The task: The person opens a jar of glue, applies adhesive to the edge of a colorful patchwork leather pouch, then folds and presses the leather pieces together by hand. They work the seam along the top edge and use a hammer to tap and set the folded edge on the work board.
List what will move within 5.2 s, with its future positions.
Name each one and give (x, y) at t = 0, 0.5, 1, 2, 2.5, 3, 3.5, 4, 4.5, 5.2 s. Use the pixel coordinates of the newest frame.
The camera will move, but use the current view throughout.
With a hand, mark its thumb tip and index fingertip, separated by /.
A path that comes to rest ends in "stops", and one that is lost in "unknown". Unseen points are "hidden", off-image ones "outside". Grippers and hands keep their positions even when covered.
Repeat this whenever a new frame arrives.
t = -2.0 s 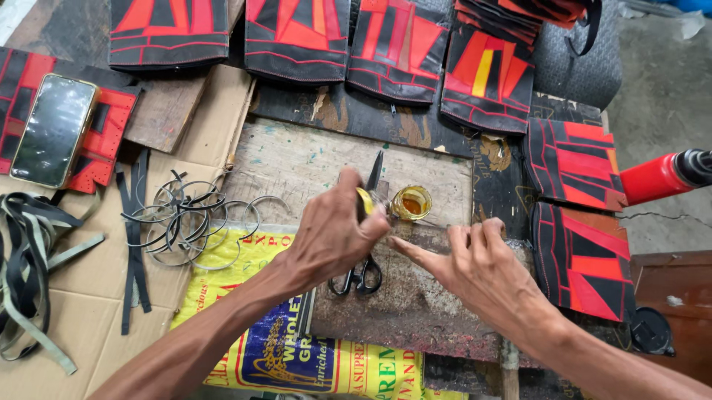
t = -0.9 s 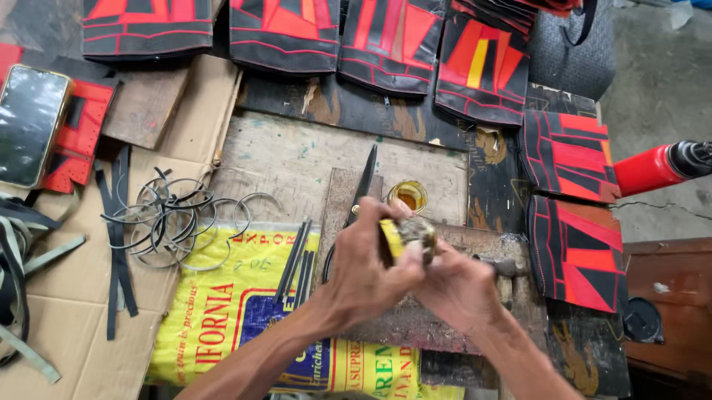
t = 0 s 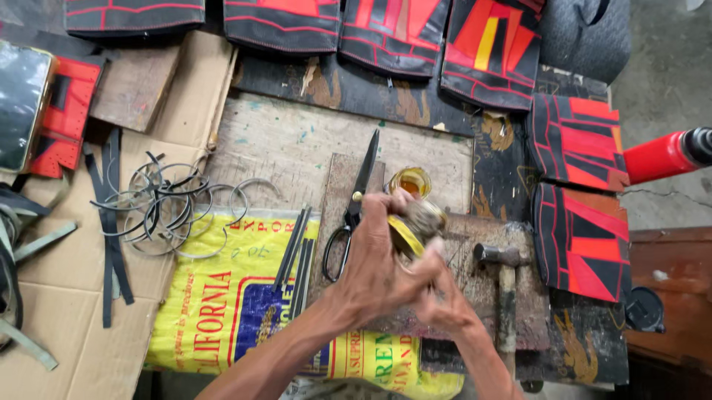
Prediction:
yellow jar lid with dried glue lump: (415, 228) (399, 215) (377, 185) (390, 204) (388, 230) (371, 230) (375, 221) (376, 221) (376, 228) (360, 203)
left hand: (424, 244)/(390, 211) (415, 222)/(386, 185) (397, 203)/(371, 177) (401, 202)/(382, 191) (370, 211)/(392, 229) (363, 206)/(402, 230) (359, 198)/(373, 215) (361, 211)/(373, 218) (385, 238)/(367, 221) (375, 217)/(353, 201)
right hand: (398, 288)/(397, 223) (476, 241)/(395, 210) (486, 252)/(395, 216) (420, 280)/(414, 219) (387, 237)/(431, 197) (424, 227)/(447, 192) (397, 248)/(425, 194) (403, 236)/(437, 197) (406, 239)/(436, 203) (400, 242)/(443, 205)

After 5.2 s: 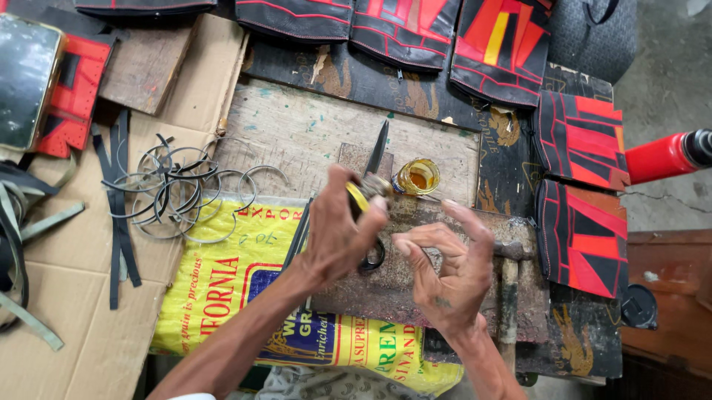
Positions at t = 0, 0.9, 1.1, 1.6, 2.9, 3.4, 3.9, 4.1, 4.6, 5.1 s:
yellow jar lid with dried glue lump: (368, 193) (397, 206) (394, 214) (371, 193) (377, 230) (361, 209) (378, 204) (383, 200) (389, 226) (389, 224)
left hand: (383, 208)/(361, 192) (371, 191)/(387, 202) (373, 186)/(404, 207) (347, 178)/(363, 185) (346, 213)/(372, 224) (342, 205)/(358, 211) (367, 209)/(368, 204) (374, 202)/(367, 194) (369, 206)/(397, 226) (370, 209)/(377, 218)
right hand: (406, 234)/(451, 198) (394, 249)/(398, 221) (407, 239)/(417, 224) (433, 258)/(385, 216) (384, 288)/(380, 277) (413, 282)/(404, 236) (399, 278)/(398, 233) (393, 272)/(388, 234) (395, 249)/(400, 235) (409, 236)/(419, 226)

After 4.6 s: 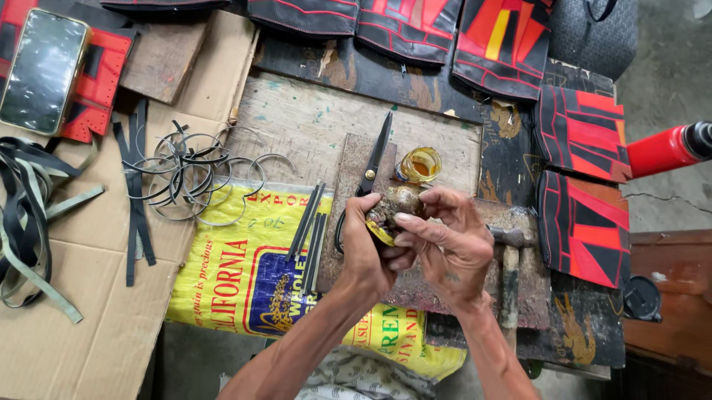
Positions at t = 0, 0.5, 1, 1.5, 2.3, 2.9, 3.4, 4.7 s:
yellow jar lid with dried glue lump: (393, 213) (392, 211) (394, 217) (394, 220) (389, 224) (393, 227) (395, 231) (397, 215)
left hand: (373, 194)/(400, 212) (374, 196)/(380, 206) (377, 192)/(407, 209) (378, 199)/(414, 217) (371, 204)/(390, 213) (374, 204)/(401, 227) (375, 215)/(399, 229) (380, 204)/(384, 208)
right hand: (398, 234)/(403, 218) (412, 223)/(422, 213) (404, 236)/(403, 218) (420, 235)/(425, 221) (420, 237)/(424, 220) (421, 263)/(421, 248) (430, 229)/(429, 223) (417, 227)/(418, 215)

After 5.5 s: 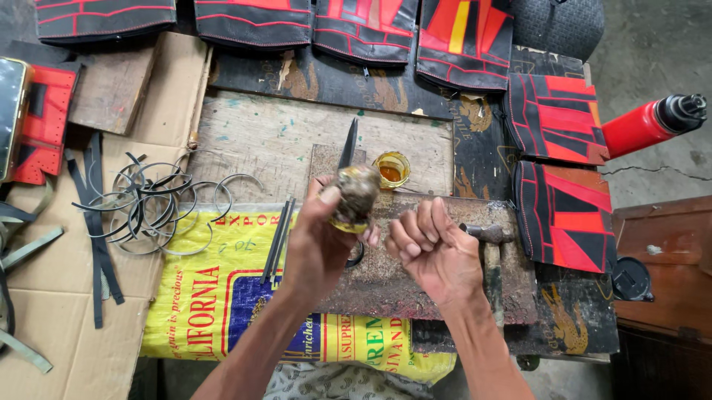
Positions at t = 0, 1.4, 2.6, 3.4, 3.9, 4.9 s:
yellow jar lid with dried glue lump: (354, 198) (373, 231) (388, 196) (380, 152) (390, 162) (399, 169)
left hand: (332, 197)/(352, 191) (361, 219)/(368, 220) (378, 191)/(364, 174) (394, 172)/(387, 134) (393, 183)/(392, 140) (403, 203)/(368, 125)
right hand: (446, 199)/(436, 232) (465, 198)/(443, 153) (411, 250)/(391, 207) (419, 191)/(415, 190) (456, 181)/(440, 176) (377, 191)/(432, 128)

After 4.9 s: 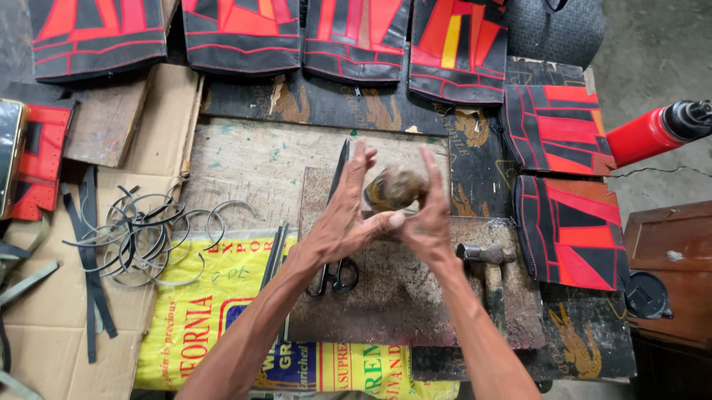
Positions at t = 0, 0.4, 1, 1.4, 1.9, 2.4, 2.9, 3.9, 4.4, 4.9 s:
yellow jar lid with dried glue lump: (396, 187) (413, 219) (418, 258) (383, 249) (390, 249) (369, 269) (338, 260) (256, 140) (265, 130) (278, 137)
small glass glue jar: (380, 197) (394, 242) (404, 283) (372, 271) (374, 283) (352, 298) (328, 293) (267, 170) (273, 148) (283, 158)
left hand: (400, 223)/(362, 144) (419, 253)/(393, 215) (428, 297)/(403, 233) (406, 271)/(373, 241) (393, 282)/(379, 206) (396, 311)/(380, 220) (371, 302)/(344, 214) (304, 171)/(234, 126) (303, 152)/(252, 119) (311, 150)/(269, 111)
right hand: (375, 209)/(428, 145) (396, 248)/(457, 141) (412, 228)/(427, 184) (392, 265)/(410, 210) (397, 264)/(423, 234) (390, 296)/(378, 260) (372, 274)/(392, 223) (381, 229)/(391, 226) (414, 216)/(406, 217) (335, 188)/(341, 152)

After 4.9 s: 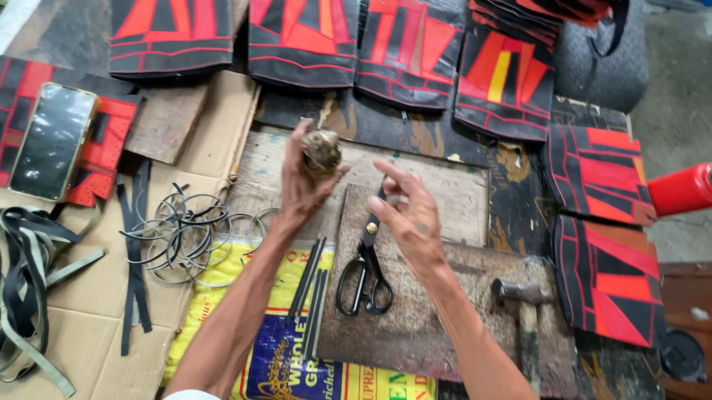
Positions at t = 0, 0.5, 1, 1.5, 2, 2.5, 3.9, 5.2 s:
black scissors: (368, 242) (368, 242) (368, 242) (368, 242) (371, 242) (269, 268) (266, 278) (266, 278)
left hand: (346, 165)/(311, 123) (354, 165)/(326, 135) (353, 167)/(307, 123) (314, 237)/(300, 213) (387, 219)/(369, 204) (280, 249)/(267, 241) (399, 302)/(397, 321) (459, 348)/(463, 353)
right hand: (371, 206)/(380, 171) (337, 172)/(353, 144) (395, 209)/(403, 205) (438, 373)/(437, 349) (468, 365)/(464, 344) (443, 344)/(434, 334) (475, 346)/(468, 343) (462, 337)/(461, 306)

